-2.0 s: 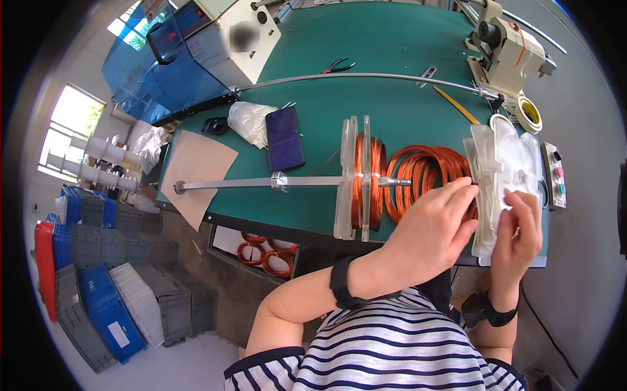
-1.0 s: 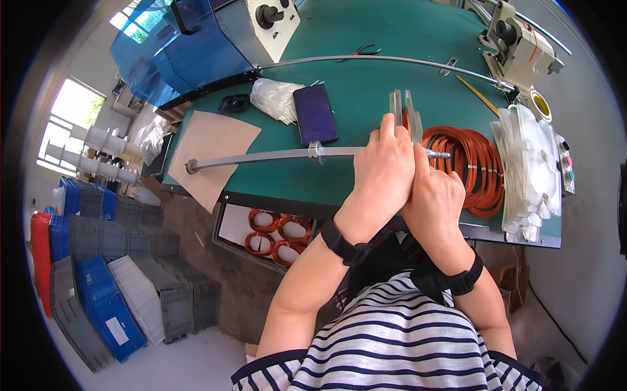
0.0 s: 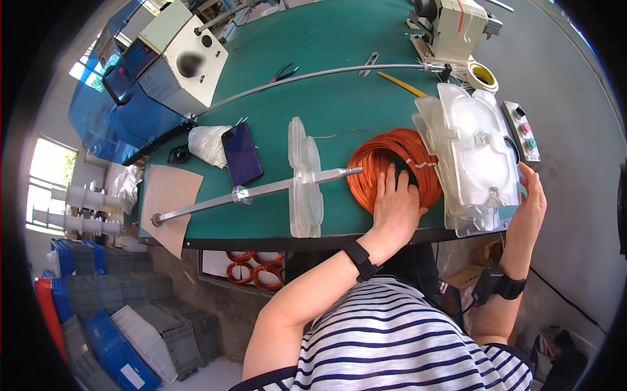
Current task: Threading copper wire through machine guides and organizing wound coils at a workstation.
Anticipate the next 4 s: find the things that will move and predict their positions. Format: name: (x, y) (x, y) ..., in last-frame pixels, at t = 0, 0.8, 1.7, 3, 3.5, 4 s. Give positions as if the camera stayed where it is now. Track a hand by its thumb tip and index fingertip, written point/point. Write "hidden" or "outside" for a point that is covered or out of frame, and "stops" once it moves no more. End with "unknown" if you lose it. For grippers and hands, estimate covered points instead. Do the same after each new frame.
long metal shaft: (257, 191) (257, 191) (257, 191) (252, 207) (273, 207) (298, 199)
stack of clear plastic former plates: (470, 156) (466, 155) (413, 189) (393, 178) (389, 177) (388, 175)
clear plastic former plate: (478, 152) (478, 147) (460, 186) (438, 166) (431, 164) (435, 160)
pair of clear plastic former plates: (305, 178) (305, 178) (305, 178) (298, 200) (324, 196) (338, 190)
bunch of copper wire coils: (394, 171) (351, 110) stops
single copper wire coil: (377, 174) (306, 116) stops
left hand: (423, 208)/(411, 185) (442, 155)/(457, 157) (362, 217)/(358, 186) (216, 193)/(215, 212) (236, 191)/(237, 211) (310, 180)/(306, 191)
right hand: (535, 174)/(521, 165) (513, 180)/(489, 175) (456, 284)/(471, 196) (438, 183)/(430, 164) (427, 202)/(431, 168) (457, 134)/(443, 120)

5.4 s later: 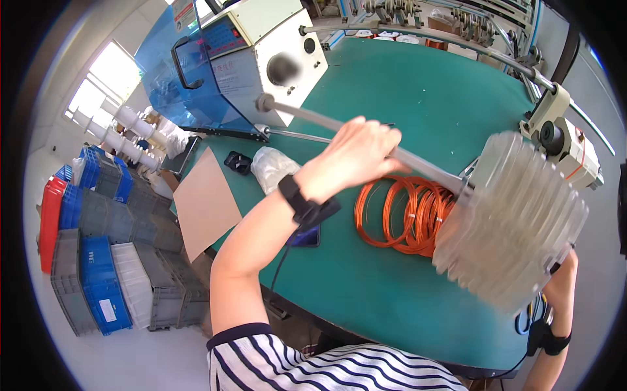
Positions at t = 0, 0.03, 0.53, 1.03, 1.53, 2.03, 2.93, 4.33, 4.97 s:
long metal shaft: (411, 161) (415, 146) (428, 89) (433, 89) (429, 82) stops
stack of clear plastic former plates: (514, 223) (516, 209) (506, 127) (507, 116) (503, 112) stops
pair of clear plastic former plates: (470, 195) (472, 183) (464, 109) (464, 101) (465, 95) stops
bunch of copper wire coils: (416, 215) (416, 215) (416, 215) (416, 215) (416, 215) (431, 240) (420, 243) stops
round metal nut: (555, 264) (557, 252) (558, 210) (553, 170) (545, 134) stops
thin white tape roll: (524, 248) (524, 248) (524, 248) (524, 248) (524, 248) (524, 248) (523, 252) (532, 290) (503, 252)
silver utility knife: (469, 170) (469, 170) (469, 170) (469, 170) (469, 170) (469, 170) (469, 170) (506, 275) (508, 273)
left hand: (393, 174)/(378, 156) (401, 152)/(387, 136) (396, 83)/(394, 79) (395, 84)/(394, 79) (446, 179)/(439, 171) (457, 238)/(460, 211) (476, 229)/(480, 195) (503, 262)/(508, 264) (527, 241)/(526, 238)
right hand: (533, 265)/(539, 244) (540, 249)/(546, 230) (542, 164)/(544, 141) (543, 148)/(543, 127) (499, 216)/(506, 201) (455, 286)/(469, 270) (535, 252)/(540, 246) (545, 286)/(550, 272) (547, 220)/(537, 202)

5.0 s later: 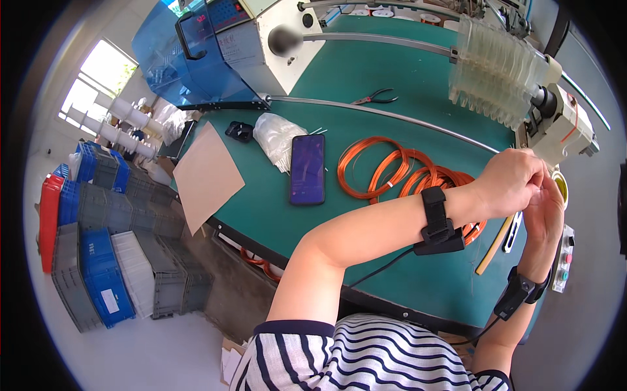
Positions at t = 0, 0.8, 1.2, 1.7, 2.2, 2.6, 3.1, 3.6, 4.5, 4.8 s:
thin white tape roll: (508, 203) (445, 144) (467, 122) (532, 118) (536, 149) (532, 152) (523, 167) (518, 178) (512, 222) (512, 222)
left hand: (532, 189)/(531, 186) (475, 31)/(469, 18) (466, 68)/(458, 34) (459, 64)/(449, 33) (493, 100)/(475, 83) (518, 142)/(516, 145) (523, 139)/(524, 146) (522, 142)/(524, 150) (510, 21)/(507, 22) (513, 7)/(512, 11)
right hand: (549, 175)/(538, 159) (450, 159)/(445, 158) (478, 128)/(474, 125) (544, 128)/(541, 131) (550, 158)/(547, 152) (537, 145)/(540, 124) (527, 128)/(536, 113) (525, 133)/(539, 116) (538, 116)/(538, 109) (546, 86)/(539, 84)

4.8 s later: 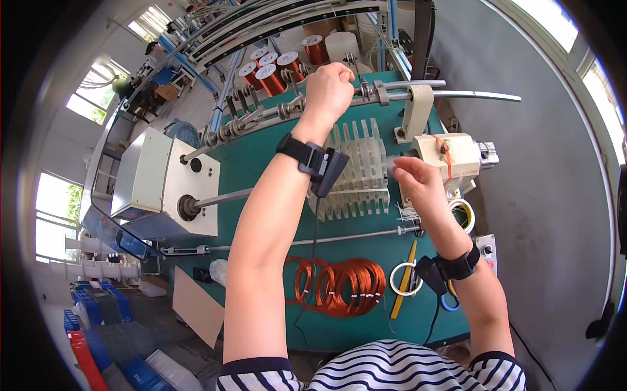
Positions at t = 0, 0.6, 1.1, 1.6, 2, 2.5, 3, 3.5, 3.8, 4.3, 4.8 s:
thin white tape roll: (406, 280) (406, 280) (406, 280) (406, 280) (415, 279) (396, 300) stops
flat bamboo stick: (405, 281) (405, 281) (405, 281) (405, 281) (418, 286) (480, 227) (361, 41) (340, 32) (333, 17) (454, 96) hidden
blue transparent safety cover: (113, 220) (113, 220) (113, 220) (113, 220) (113, 220) (113, 220) (113, 220) (139, 226) (156, 223) (191, 148) (236, 203)
thin copper wire strand: (377, 122) (381, 164) (391, 168) (417, 210) (428, 218) hidden hidden hidden hidden hidden hidden
left hand: (345, 77)/(348, 78) (343, 154)/(337, 143) (348, 156)/(341, 146) (349, 180)/(345, 166) (406, 269)/(404, 267) (321, 275)/(310, 264) (126, 269)/(134, 266) (140, 270)/(148, 262) (167, 284)/(172, 268) (280, 299)/(268, 246) (411, 294)/(379, 219)
right hand: (397, 170)/(394, 162) (387, 178)/(384, 187) (405, 177)/(410, 185) (429, 234)/(433, 237) (426, 245)/(432, 249) (531, 180)/(526, 181) (421, 20)/(416, 25) (366, 15)/(366, 19) (351, 6)/(351, 7) (504, 145)/(497, 137) (493, 275)/(496, 261)

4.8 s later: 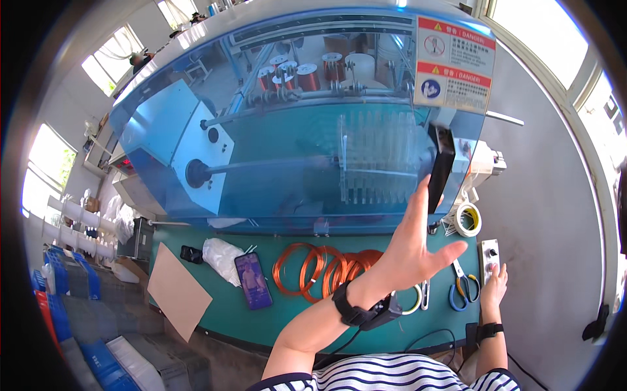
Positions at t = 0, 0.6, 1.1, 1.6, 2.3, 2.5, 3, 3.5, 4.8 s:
bunch of copper wire coils: (335, 274) (335, 274) (335, 274) (335, 274) (350, 280) (354, 278) (355, 318) stops
single copper wire coil: (298, 269) (298, 269) (298, 269) (298, 269) (327, 274) hidden hidden hidden hidden
thin white tape roll: (408, 299) (408, 299) (408, 299) (440, 257) (428, 264) stops
flat bamboo stick: hidden hidden (427, 335) (456, 299) (448, 296) (446, 295) (440, 292) stops
blue transparent safety cover: (309, 122) (297, 251) stops
left hand: (459, 249)/(427, 177) (375, 332)/(374, 316) (342, 337)/(342, 331) (322, 307)/(319, 299) (354, 303)/(349, 274) (357, 308)/(356, 285) (360, 337)/(357, 329) (368, 340)/(359, 333) (368, 334)/(360, 331)
right hand: (494, 280)/(496, 267) (490, 270)/(491, 258) (407, 309)/(410, 306) (431, 263)/(436, 262) (401, 269)/(407, 249) (381, 252)/(389, 233) (376, 308)/(376, 295) outside (402, 321)/(400, 317)

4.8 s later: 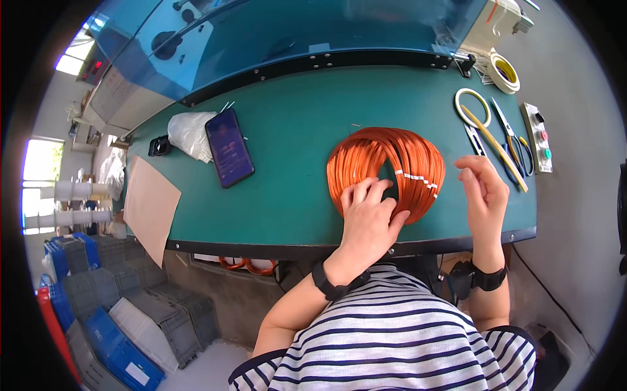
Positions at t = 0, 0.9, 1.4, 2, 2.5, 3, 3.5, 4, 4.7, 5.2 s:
bunch of copper wire coils: (386, 176) (353, 173) (334, 182) (338, 192) (321, 193) (315, 194) (371, 179) (363, 174) (346, 166) (321, 169)
left hand: (402, 214)/(389, 210) (373, 205)/(368, 202) (364, 218)/(360, 224) (361, 262)/(376, 241) (297, 184)/(293, 170) (312, 179)/(316, 163) (351, 167)/(358, 156) (356, 171)/(348, 155) (371, 225)/(359, 197) (346, 217)/(348, 200)
right hand: (460, 173)/(456, 166) (381, 145)/(364, 142) (364, 151)/(350, 148) (343, 149)/(322, 156) (331, 158)/(327, 165) (312, 184)/(308, 194) (386, 168)/(385, 154) (375, 166)/(376, 148) (386, 121)/(373, 123) (347, 103)/(308, 129)

